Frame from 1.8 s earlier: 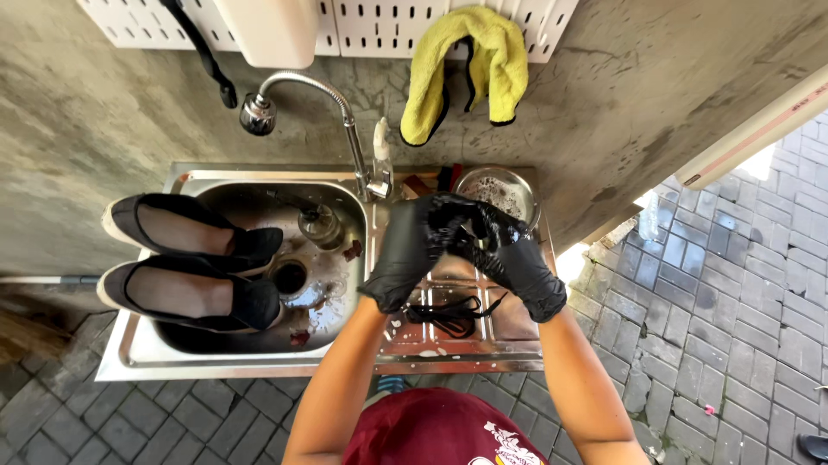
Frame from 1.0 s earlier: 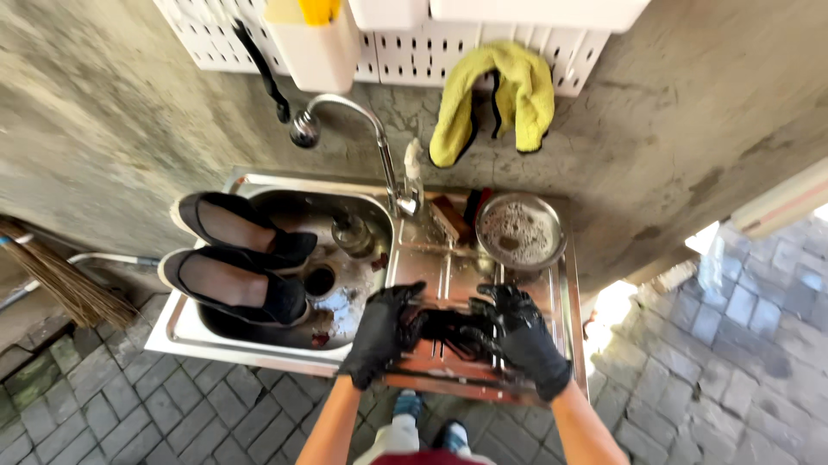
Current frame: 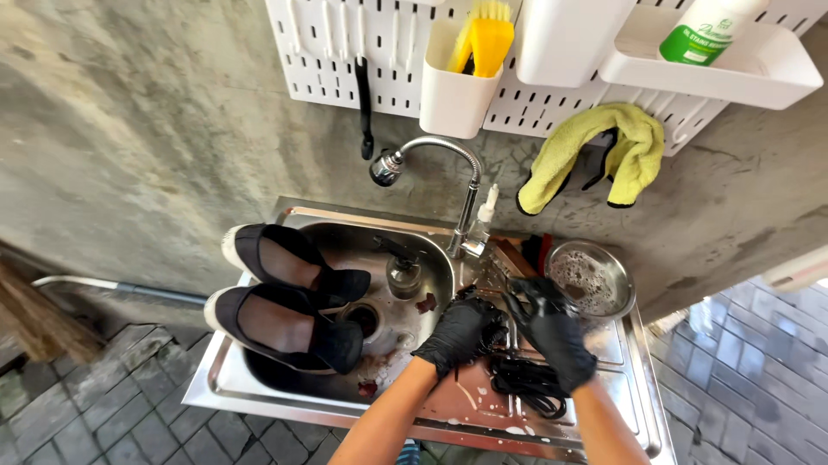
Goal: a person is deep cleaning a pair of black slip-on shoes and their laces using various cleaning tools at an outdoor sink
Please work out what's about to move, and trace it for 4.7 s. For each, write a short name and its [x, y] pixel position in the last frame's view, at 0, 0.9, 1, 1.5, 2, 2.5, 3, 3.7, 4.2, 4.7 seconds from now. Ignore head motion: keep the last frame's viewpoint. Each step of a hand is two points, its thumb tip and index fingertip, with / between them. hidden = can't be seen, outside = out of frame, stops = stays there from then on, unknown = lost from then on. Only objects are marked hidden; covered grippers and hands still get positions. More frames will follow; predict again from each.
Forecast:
bunch of black shoelaces: [524, 378] [517, 376] [515, 376] [517, 372] [540, 372] [539, 368] [538, 377] [532, 362] stops
small spray bottle with white trigger: [483, 222] [486, 217] [485, 216] [518, 241] [606, 422] [599, 459] [577, 336] [497, 251] stops
wooden scrub brush: [512, 260] [512, 260] [512, 260] [512, 260] [512, 260] [512, 260] [512, 260] [525, 262] [535, 264] [606, 272]
left hand: [505, 334]/[500, 323] [502, 328]/[500, 322] [501, 330]/[500, 323] [502, 332]/[502, 320] [515, 392]/[515, 353] [512, 381]/[514, 337] [524, 377]/[520, 365] [515, 361]/[508, 348] [501, 362]/[495, 348] [497, 363]/[499, 344]
right hand: [505, 293]/[511, 284] [470, 217]/[484, 208] [470, 216]/[484, 208] [497, 239]/[522, 216] [627, 361]/[633, 345] [608, 410]/[587, 400] [571, 324]/[572, 303] [490, 254]/[506, 244] [524, 273]/[542, 251] [593, 293]/[618, 274]

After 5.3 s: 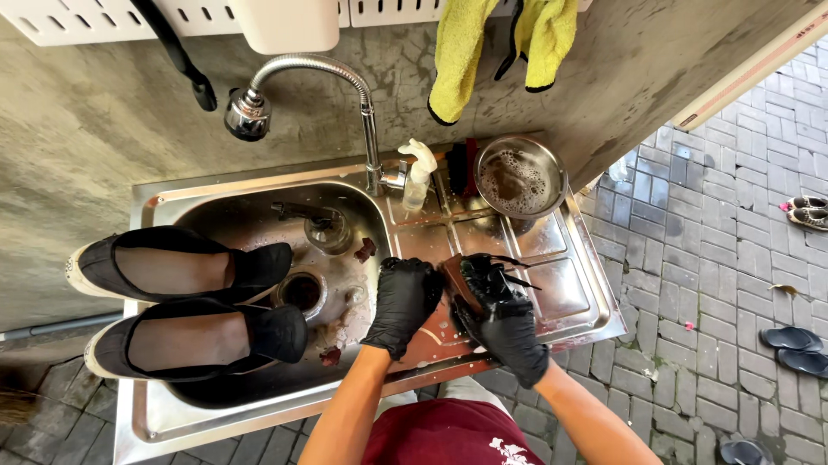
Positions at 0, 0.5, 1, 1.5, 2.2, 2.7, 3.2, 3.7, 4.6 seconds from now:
bunch of black shoelaces: [485, 267] [471, 266] [457, 273] [473, 266] [464, 274] [486, 264] [481, 264] [483, 275] [457, 267]
wooden scrub brush: [462, 285] [505, 247] [485, 269] [459, 279] [490, 266] [465, 280] [460, 276] [561, 263] [485, 259]
left hand: [441, 283]/[429, 284] [443, 284]/[437, 286] [439, 286]/[433, 290] [439, 286]/[433, 288] [446, 286]/[441, 286] [441, 296]/[438, 291] [444, 299]/[439, 294] [473, 265]/[490, 249] [458, 289]/[445, 270]
right hand: [466, 290]/[477, 258] [492, 272]/[509, 254] [503, 285]/[512, 269] [479, 296]/[478, 277] [487, 290]/[510, 274] [481, 287]/[481, 277] [470, 290]/[471, 271] [560, 282]/[575, 258] [487, 275]/[506, 245]

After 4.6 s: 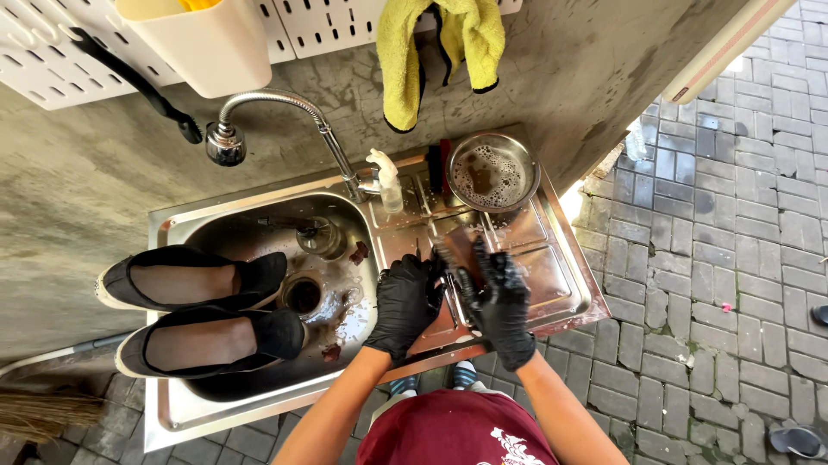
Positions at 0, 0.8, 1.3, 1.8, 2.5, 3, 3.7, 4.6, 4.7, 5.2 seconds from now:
bunch of black shoelaces: [437, 265] [429, 276] [452, 259] [428, 274] [431, 270] [454, 259] [456, 257] [432, 258] [423, 263] [421, 267]
wooden scrub brush: [462, 256] [445, 268] [490, 241] [443, 273] [444, 268] [487, 240] [529, 243] [531, 246] [533, 245] [443, 242]
left hand: [440, 286]/[426, 269] [423, 286]/[424, 271] [425, 282]/[429, 275] [429, 281]/[422, 272] [430, 278]/[427, 273] [430, 278]/[429, 276] [468, 275]/[470, 245] [421, 271]/[412, 245] [403, 281]/[390, 250] [403, 280]/[403, 282]
right hand: [462, 271]/[475, 242] [450, 286]/[460, 251] [480, 267]/[496, 245] [446, 286]/[459, 256] [445, 283]/[455, 255] [478, 263]/[497, 241] [520, 257]/[533, 243] [540, 252]/[562, 233] [536, 254]/[554, 234] [444, 265]/[455, 246]

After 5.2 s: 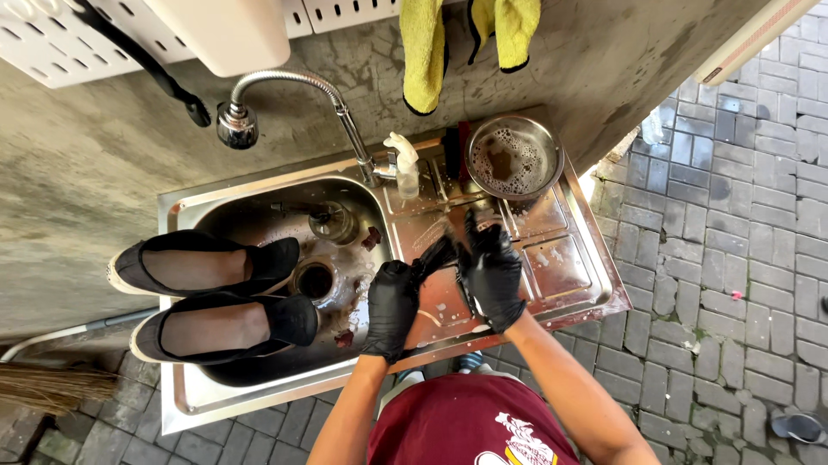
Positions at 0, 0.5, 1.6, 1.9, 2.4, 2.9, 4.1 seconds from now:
bunch of black shoelaces: [436, 257] [440, 260] [441, 258] [449, 256] [447, 261] [453, 258] [440, 259]
wooden scrub brush: [461, 232] [460, 251] [480, 242] [505, 243] [491, 246] [524, 245] [457, 194]
left hand: [418, 270]/[418, 273] [424, 270]/[429, 264] [420, 275]/[416, 279] [421, 274]/[415, 281] [422, 274]/[415, 281] [420, 272]/[415, 276] [415, 275]/[406, 248]
right hand: [461, 256]/[473, 237] [472, 271]/[474, 248] [482, 260]/[483, 238] [493, 260]/[491, 236] [483, 269]/[489, 260] [516, 259]/[525, 249] [457, 210]/[467, 185]

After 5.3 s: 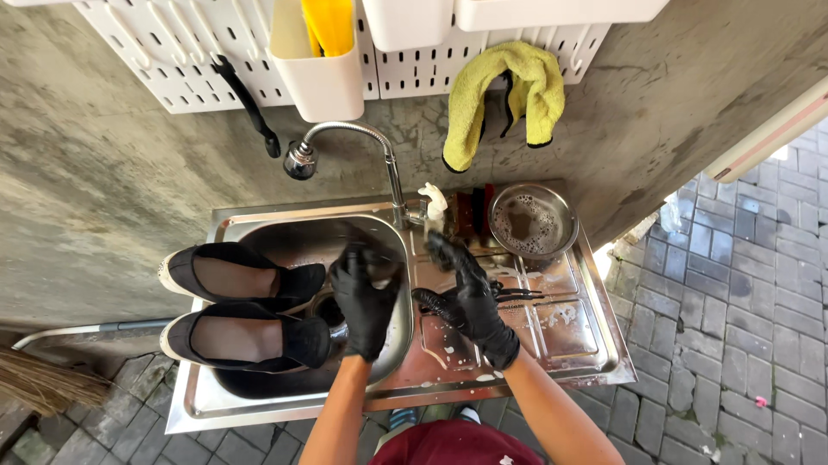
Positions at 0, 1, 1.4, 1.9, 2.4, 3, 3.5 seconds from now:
bunch of black shoelaces: [498, 293] [473, 290] [507, 295] [487, 296] [472, 294] [476, 292] [460, 296]
clear spray bottle with black trigger: [375, 262] [580, 347] [607, 349] [589, 352] [578, 338] [594, 353] [580, 365]
left hand: [404, 274]/[362, 245] [458, 306]/[459, 279] [495, 310]/[497, 283] [468, 302]/[463, 286] [445, 303]/[439, 286] [443, 302]/[443, 299] [432, 284]/[428, 277]
right hand: [407, 276]/[430, 237] [502, 308]/[501, 295] [524, 300]/[528, 288] [508, 316]/[509, 303] [502, 305]/[514, 294] [519, 295]/[522, 288] [495, 318]/[500, 314]

